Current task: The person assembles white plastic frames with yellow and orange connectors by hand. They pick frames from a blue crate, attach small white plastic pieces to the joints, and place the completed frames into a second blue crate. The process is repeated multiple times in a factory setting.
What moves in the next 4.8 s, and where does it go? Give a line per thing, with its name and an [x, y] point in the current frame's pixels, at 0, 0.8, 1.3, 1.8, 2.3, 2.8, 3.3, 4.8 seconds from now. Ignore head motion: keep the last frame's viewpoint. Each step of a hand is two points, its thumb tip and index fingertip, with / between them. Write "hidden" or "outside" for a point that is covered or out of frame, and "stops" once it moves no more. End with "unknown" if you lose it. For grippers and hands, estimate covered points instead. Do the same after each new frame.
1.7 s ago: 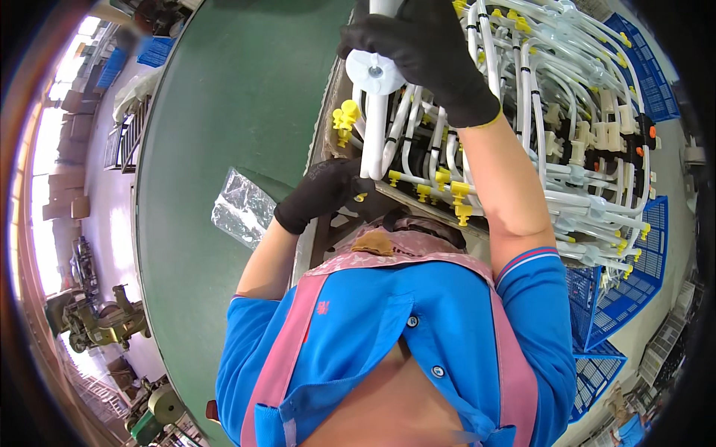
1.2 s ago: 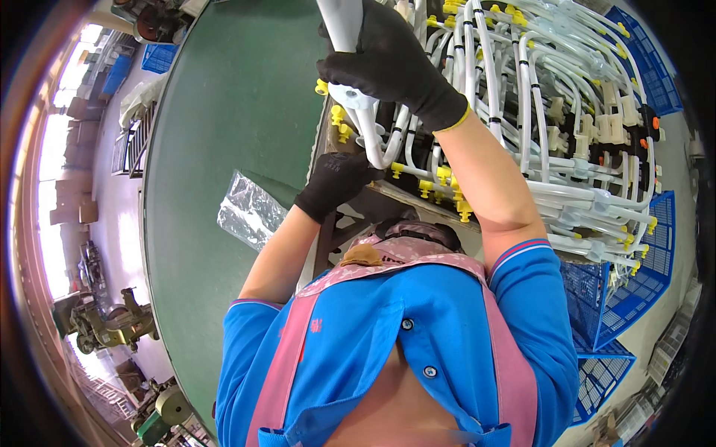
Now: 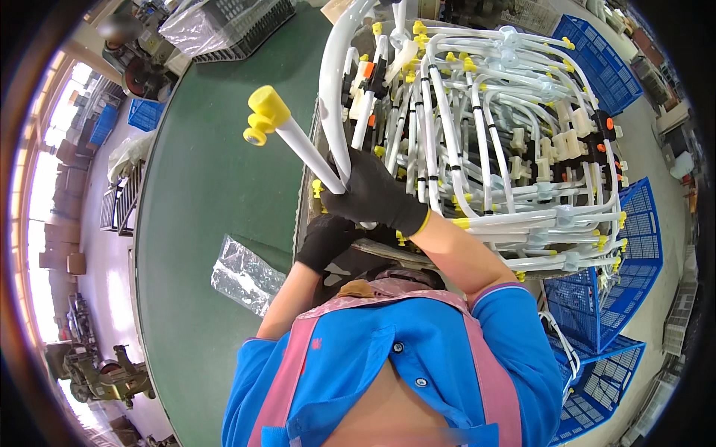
assembled white folding frame with yellow and orange connectors: [332, 123] [337, 117] [370, 120] [410, 142] [288, 133] [340, 116] [340, 111] hidden
left hand: [358, 230]/[355, 219] [358, 175]/[355, 153] [382, 189]/[373, 172] [394, 206]/[392, 203] [325, 201]/[312, 185] [361, 212]/[333, 159] [318, 270]/[285, 254] [569, 352]/[568, 349]
right hand: [328, 195]/[329, 170] [352, 235]/[376, 187] [342, 227]/[347, 210] [343, 217]/[343, 206] [361, 222]/[361, 214] [358, 222]/[357, 204] [368, 256]/[372, 226] [544, 402]/[544, 401]

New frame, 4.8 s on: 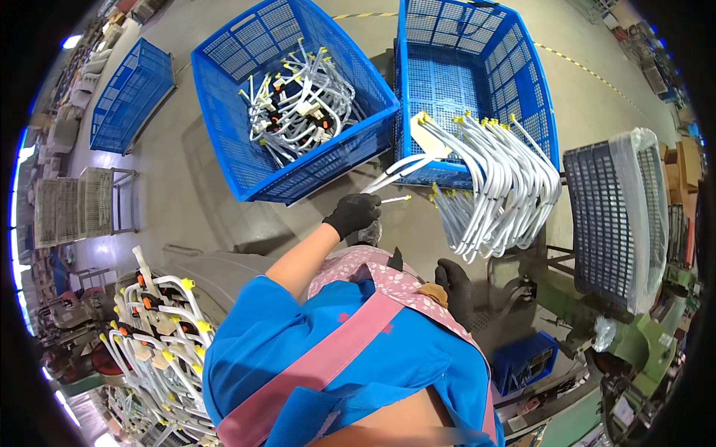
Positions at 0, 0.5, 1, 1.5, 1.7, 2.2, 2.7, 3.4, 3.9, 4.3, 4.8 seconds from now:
white U-shaped tube with orange and black connector: hidden hidden [304, 102] [306, 102] [300, 96] [255, 80] [243, 98] [238, 166] [278, 223] [445, 286] [545, 403]
white U-shaped tube with yellow tips: hidden hidden hidden hidden hidden hidden [420, 173] [400, 228] [515, 301] [558, 343] [517, 397]
left hand: [377, 212]/[375, 207] [354, 200]/[350, 196] [303, 135]/[300, 135] [307, 125]/[302, 128] [301, 123]/[297, 125] [241, 113]/[240, 118] [200, 188]/[206, 179] [221, 216]/[227, 207] [255, 256]/[255, 243] [369, 319]/[374, 307] [522, 391]/[536, 379]
right hand: [438, 273]/[440, 265] [438, 229]/[439, 226] [424, 222]/[427, 225] [410, 224]/[412, 228] [409, 218]/[412, 222] [403, 190]/[407, 204] [394, 177]/[396, 179] [472, 187]/[446, 191] [472, 263]/[471, 255] [563, 373]/[567, 370] [529, 414]/[528, 421]

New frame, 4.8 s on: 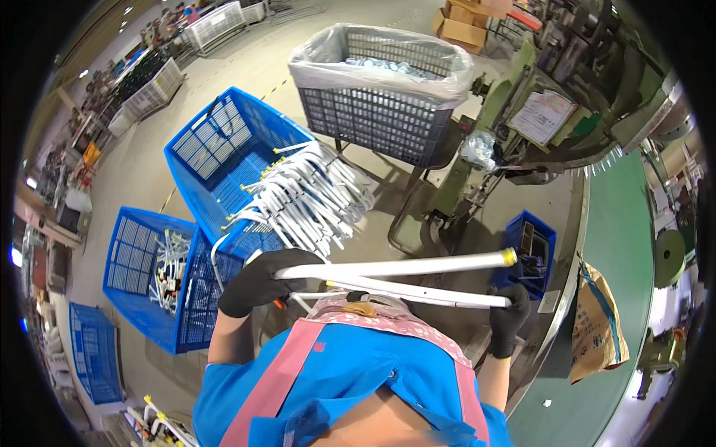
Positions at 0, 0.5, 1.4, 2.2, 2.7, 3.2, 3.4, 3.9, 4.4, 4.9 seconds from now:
white U-shaped tube with orange and black connector: [358, 269] [415, 215] [423, 169] [431, 165] [457, 188] [472, 233] [470, 235] [470, 223] [473, 213] [477, 199]
white U-shaped tube with yellow tips: [442, 296] [430, 263] [409, 199] [410, 191] [440, 219] [460, 262] [460, 265] [456, 256] [460, 248] [464, 230]
pale blue-white plastic joint piece: hidden hidden [405, 120] [427, 96] [466, 159] [481, 191] [477, 193] stops
left hand: [305, 288]/[317, 265] [379, 208]/[396, 201] [400, 123]/[408, 115] [425, 89]/[428, 89] [469, 143]/[479, 145] [482, 180]/[482, 180] [480, 185]/[481, 181] [473, 191]/[474, 181] [471, 197]/[476, 186] [454, 188]/[460, 178]
right hand: [489, 290]/[500, 296] [460, 289]/[465, 284] [445, 233]/[452, 233] [449, 227]/[455, 225] [476, 248]/[475, 242] [497, 284]/[496, 275] [497, 284]/[495, 278] [496, 274]/[496, 267] [497, 260]/[494, 253] [503, 234]/[501, 230]

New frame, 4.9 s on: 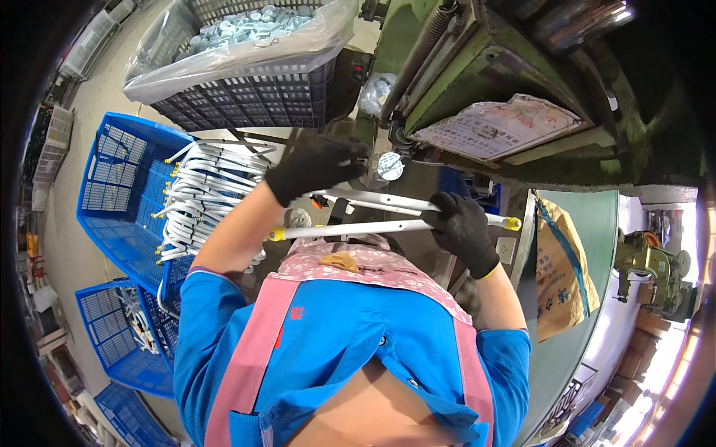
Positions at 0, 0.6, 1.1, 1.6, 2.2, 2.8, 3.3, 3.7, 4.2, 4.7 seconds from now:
white U-shaped tube with orange and black connector: [386, 200] [342, 171] [341, 177] [346, 159] [344, 157] [343, 156] [348, 154] [341, 151] [344, 152] [347, 160]
white U-shaped tube with yellow tips: [380, 227] [380, 190] [384, 193] [399, 201] [392, 159] [392, 158] [390, 154] [392, 163] [392, 165] [398, 171]
pale blue-white plastic joint piece: [390, 167] [390, 167] [390, 167] [395, 166] [392, 168] [393, 168] [392, 168] [386, 164] [381, 159] [371, 157]
left hand: [355, 175]/[360, 157] [304, 192]/[299, 183] [304, 191]/[303, 189] [299, 161]/[304, 154] [300, 159]/[302, 149] [301, 158]/[304, 146] [301, 155]/[303, 141] [331, 179]/[339, 170] [367, 276]/[383, 259] [381, 178]/[371, 144]
right hand: [433, 219]/[430, 217] [442, 175]/[439, 154] [436, 186]/[428, 173] [449, 212]/[442, 195] [420, 181]/[419, 165] [421, 193]/[418, 170] [404, 213]/[414, 177] [399, 206]/[426, 165] [399, 198]/[423, 161] [403, 194]/[414, 171]

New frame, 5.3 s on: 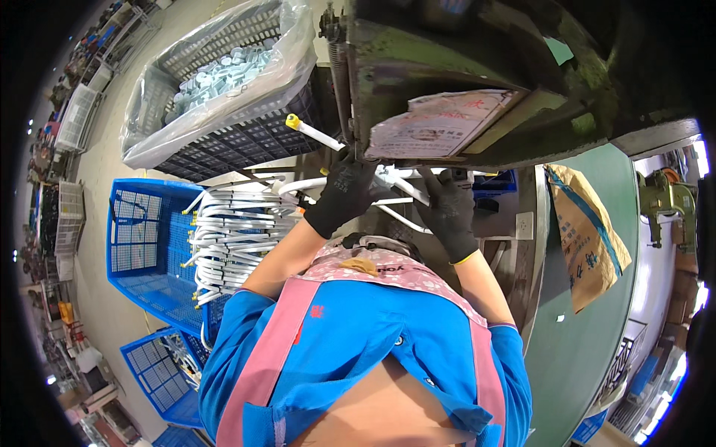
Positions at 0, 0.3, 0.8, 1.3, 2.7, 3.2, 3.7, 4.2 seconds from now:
white U-shaped tube with orange and black connector: [347, 179] [360, 175] [365, 174] [363, 172] [368, 232] [359, 226] [348, 207] [335, 201]
white U-shaped tube with yellow tips: [403, 184] [408, 177] [413, 177] [408, 177] [398, 237] [381, 217] [363, 202] [350, 193]
pale blue-white plastic joint piece: [386, 175] [389, 176] [398, 176] [396, 176] hidden [376, 227] [354, 196] [344, 188]
left hand: [381, 191]/[376, 155] [327, 178]/[331, 148] [330, 171]/[336, 152] [330, 168]/[338, 150] [286, 210]/[286, 204] [209, 129]/[208, 121] [190, 150]/[190, 148] [240, 120]/[246, 119]
right hand: [420, 197]/[423, 167] [430, 188]/[436, 167] [433, 182]/[439, 180] [436, 185]/[442, 178] [462, 266]/[463, 256] [434, 245]/[436, 232] [407, 228]/[408, 214] [386, 223]/[390, 208]

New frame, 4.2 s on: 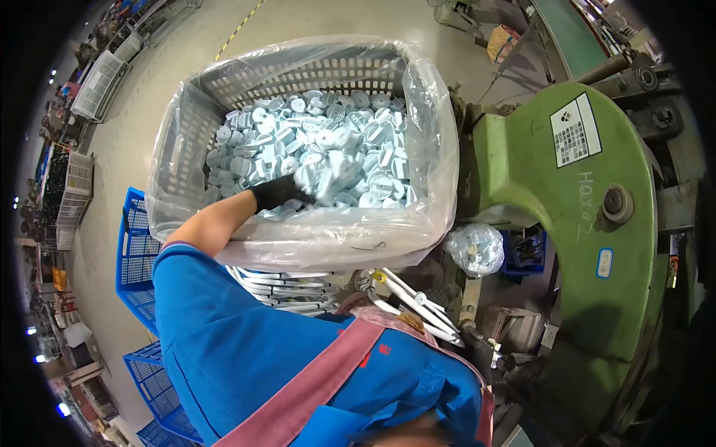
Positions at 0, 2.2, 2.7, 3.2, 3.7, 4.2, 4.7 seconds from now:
white U-shaped tube with orange and black connector: [408, 311] [450, 362] [450, 360] [454, 362] [458, 355] [453, 337] [450, 328]
white U-shaped tube with yellow tips: [425, 306] [460, 354] [460, 353] [463, 354] [473, 344] [468, 326] [464, 321]
pale blue-white plastic joint piece: [420, 299] hidden hidden hidden hidden [466, 345] [459, 347]
pale blue-white plastic joint piece: [308, 181] [467, 337] [478, 324] [479, 322] [475, 322] [480, 324] [473, 321]
left hand: [313, 199]/[317, 191] [469, 345]/[468, 328] [479, 334]/[476, 315] [474, 329]/[478, 316] [429, 351]/[428, 339] [422, 330]/[424, 318] [420, 320]/[421, 309]
right hand: [455, 344]/[460, 331] [486, 362]/[489, 356] [485, 365]/[488, 354] [494, 362]/[494, 353] [497, 346]/[496, 332] [493, 332]/[494, 319] [482, 334]/[486, 318]

